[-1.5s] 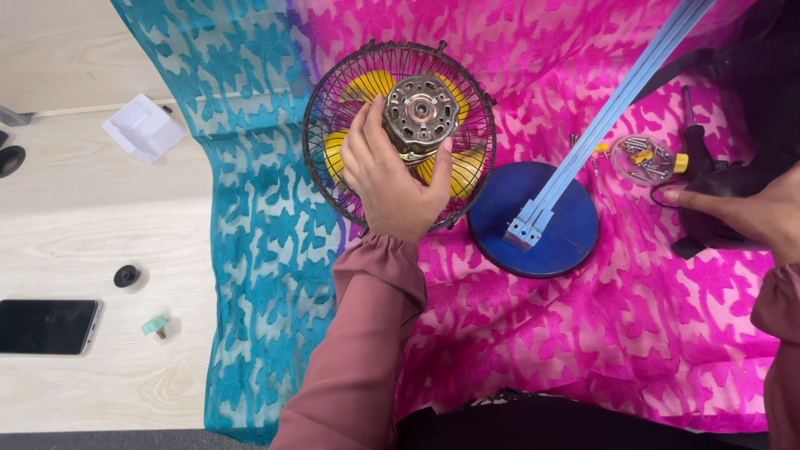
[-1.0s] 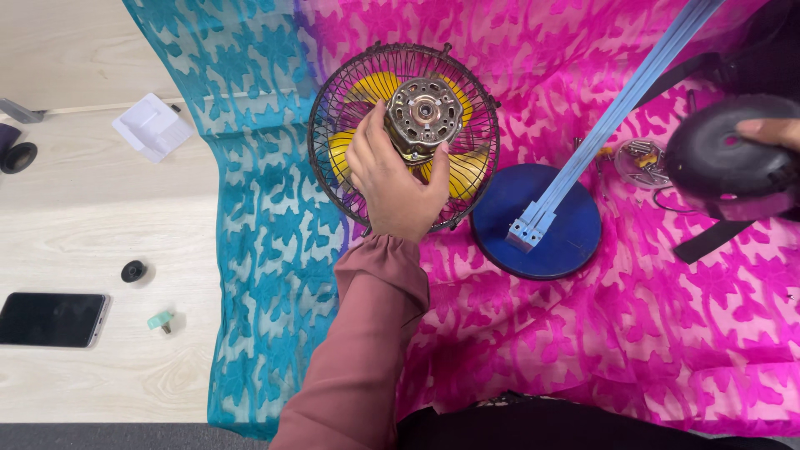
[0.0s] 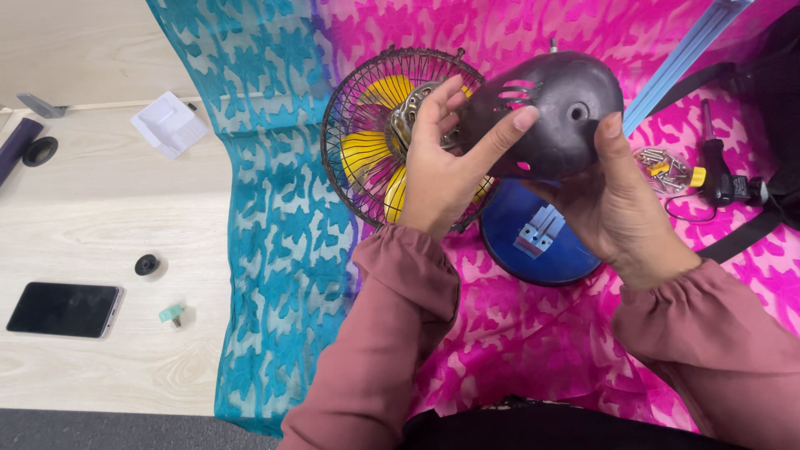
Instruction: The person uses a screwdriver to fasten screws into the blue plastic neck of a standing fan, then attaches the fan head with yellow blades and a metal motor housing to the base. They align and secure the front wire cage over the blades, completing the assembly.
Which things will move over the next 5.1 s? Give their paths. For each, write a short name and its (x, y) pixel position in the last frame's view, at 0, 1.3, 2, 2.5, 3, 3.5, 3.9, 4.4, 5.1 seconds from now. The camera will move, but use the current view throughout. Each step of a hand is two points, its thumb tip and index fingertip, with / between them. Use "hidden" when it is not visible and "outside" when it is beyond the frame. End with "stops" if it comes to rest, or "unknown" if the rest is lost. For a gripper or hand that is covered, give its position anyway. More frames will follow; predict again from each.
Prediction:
black plastic motor cover: (540, 116) (415, 118) (405, 113) (404, 113) (366, 104) (479, 82) (541, 84) (488, 117) (384, 99)
left hand: (523, 125)/(465, 77) (362, 127)/(381, 90) (352, 126)/(366, 86) (350, 127)/(364, 87) (315, 128)/(310, 90) (457, 102)/(406, 51) (522, 116)/(462, 40) (520, 184)/(408, 85) (446, 128)/(319, 108)
right hand: (617, 115)/(560, 100) (652, 183)/(671, 177) (654, 208)/(682, 201) (661, 207)/(689, 195) (624, 211)/(648, 184) (594, 141)/(603, 114) (614, 108)/(568, 106) (563, 135)/(513, 119) (513, 214)/(483, 197)

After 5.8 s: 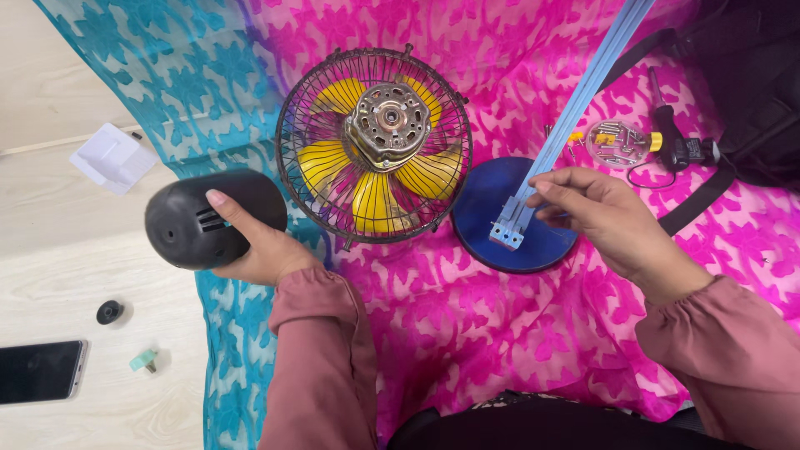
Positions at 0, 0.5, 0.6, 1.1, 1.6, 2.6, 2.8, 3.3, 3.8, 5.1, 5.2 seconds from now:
black plastic motor cover: (215, 220) (242, 209) (241, 206) (239, 224) stops
caged fan head with yellow blades and motor: (375, 145) (375, 145) (375, 145) (374, 141) (374, 148) (407, 96) (418, 89) (430, 90) (429, 101) (437, 128) (438, 125)
left hand: (218, 197)/(206, 231) (272, 192)/(206, 248) (279, 193)/(193, 247) (339, 149)/(265, 160) (329, 167)/(276, 193) (332, 147)/(308, 118) (342, 136)/(314, 107) (351, 139)/(328, 117) (351, 149)/(332, 133) (383, 180)/(334, 129) (388, 177)/(331, 123)
right hand: (551, 190)/(534, 188) (634, 182)/(629, 184) (638, 179)/(634, 183) (626, 173)/(621, 176) (485, 187)/(488, 159) (501, 133)/(538, 55) (511, 131)/(557, 43) (522, 128)/(570, 47) (519, 131)/(550, 66) (497, 183)/(512, 133) (499, 176)/(516, 134)

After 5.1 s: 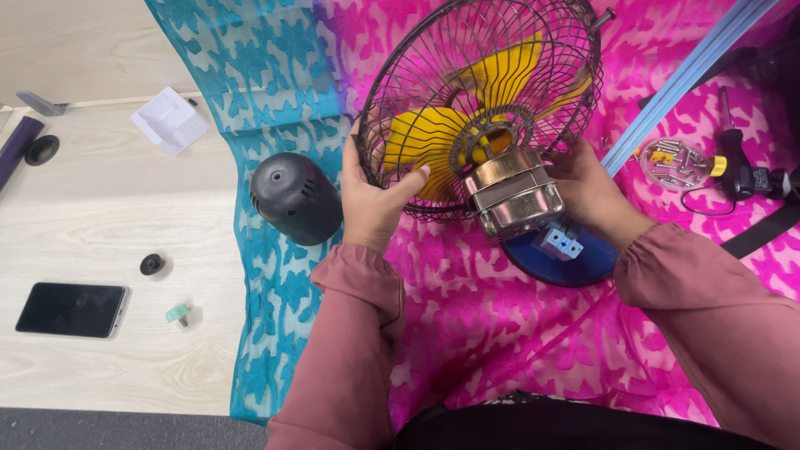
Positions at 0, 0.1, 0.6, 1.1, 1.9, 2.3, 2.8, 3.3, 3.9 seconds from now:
caged fan head with yellow blades and motor: (482, 119) (485, 116) (480, 115) (485, 117) (471, 126) (467, 132) (462, 136) (469, 140) (460, 142)
left hand: (424, 167)/(379, 111) (429, 165)/(377, 106) (433, 162)/(381, 99) (502, 100)/(422, 0) (482, 116)/(471, 3) (473, 123)/(470, 6) (477, 134)/(478, 22) (481, 136)/(485, 27) (482, 125)/(453, 34)
right hand: (535, 182)/(557, 131) (538, 175)/(561, 132) (554, 48)/outside (533, 56)/outside (517, 123)/(526, 0) (522, 119)/(521, 17) (522, 39)/(506, 10) (527, 19)/(528, 17) (525, 141)/(572, 43)

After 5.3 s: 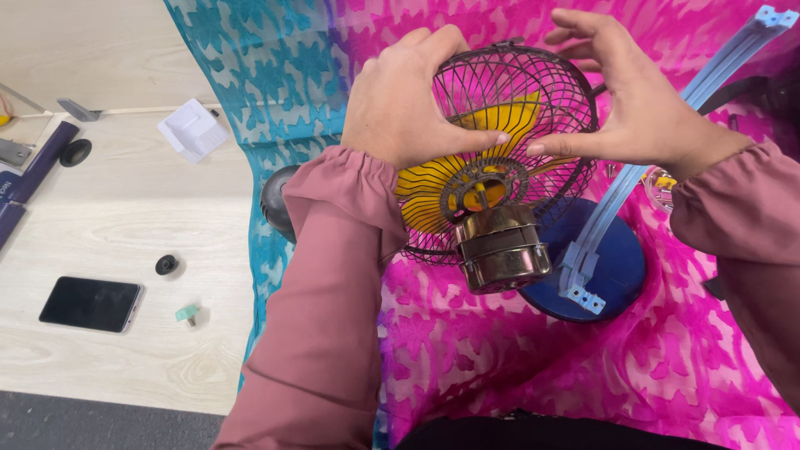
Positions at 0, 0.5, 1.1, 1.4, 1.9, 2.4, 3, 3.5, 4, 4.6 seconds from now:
caged fan head with yellow blades and motor: (485, 162) (482, 161) (483, 163) (482, 163) (481, 167) (483, 168) (482, 170) (490, 171) (495, 180) (473, 156)
left hand: (496, 137)/(458, 59) (493, 132)/(453, 61) (491, 134)/(457, 62) (492, 135)/(459, 64) (493, 139)/(460, 68) (498, 141)/(455, 72) (481, 150)/(426, 85) (500, 157)/(455, 79) (521, 173)/(485, 76) (512, 157)/outside
right hand: (538, 154)/(558, 13) (509, 135)/(506, 28) (504, 131)/(510, 39) (506, 137)/(508, 28) (495, 142)/(506, 52) (497, 147)/(504, 44) (554, 161)/(558, 87) (535, 156)/outside (525, 191)/(499, 71) (532, 158)/(535, 37)

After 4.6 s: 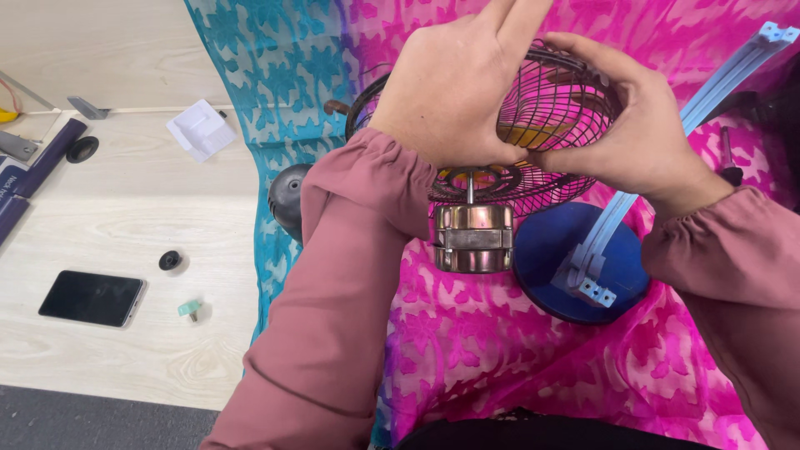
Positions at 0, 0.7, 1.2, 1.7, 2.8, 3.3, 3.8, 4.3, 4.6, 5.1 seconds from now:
caged fan head with yellow blades and motor: (481, 156) (501, 164) (507, 156) (515, 158) (517, 158) (515, 158) (507, 163) (509, 161) (501, 164) (499, 165)
left hand: (520, 159)/outside (461, 159)/(408, 48) (418, 103)/(403, 48) (410, 94)/(414, 72) (403, 106)/(421, 52) (408, 109)/(417, 62) (393, 95)/(404, 88) (389, 101)/(398, 85) (390, 108)/(389, 91) (399, 109)/(398, 99)
right hand: (539, 161)/(547, 42) (558, 186)/(585, 84) (570, 181)/(593, 91) (569, 180)/(605, 94) (573, 181)/(591, 91) (566, 182)/(586, 91) (559, 182)/(578, 90) (563, 180)/(577, 91) (602, 134)/(584, 78) (556, 87)/(544, 62)

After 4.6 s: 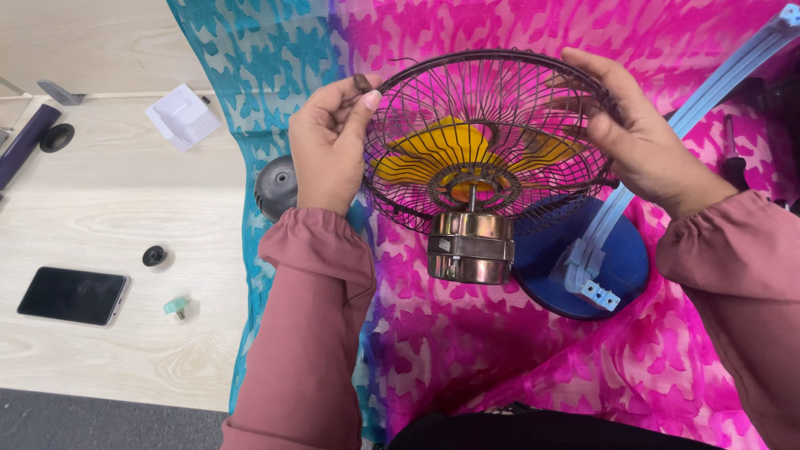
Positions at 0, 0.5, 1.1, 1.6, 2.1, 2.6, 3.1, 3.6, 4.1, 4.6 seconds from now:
left hand: (373, 97)/(371, 80) (382, 98)/(381, 88) (396, 96)/(401, 60) (371, 102)/(416, 41) (410, 71)/(415, 28) (413, 62)/(426, 48) (423, 68)/(435, 52) (418, 69)/(407, 45) (422, 74)/(405, 67) (426, 85)/(420, 73)
right hand: (588, 118)/(570, 61) (541, 71)/(529, 45) (521, 54)/(514, 44) (538, 46)/(532, 36) (539, 29)/(532, 20) (532, 37)/(532, 28) (506, 56)/(494, 26) (499, 63)/(483, 31) (524, 65)/(502, 52) (480, 96)/(475, 54)

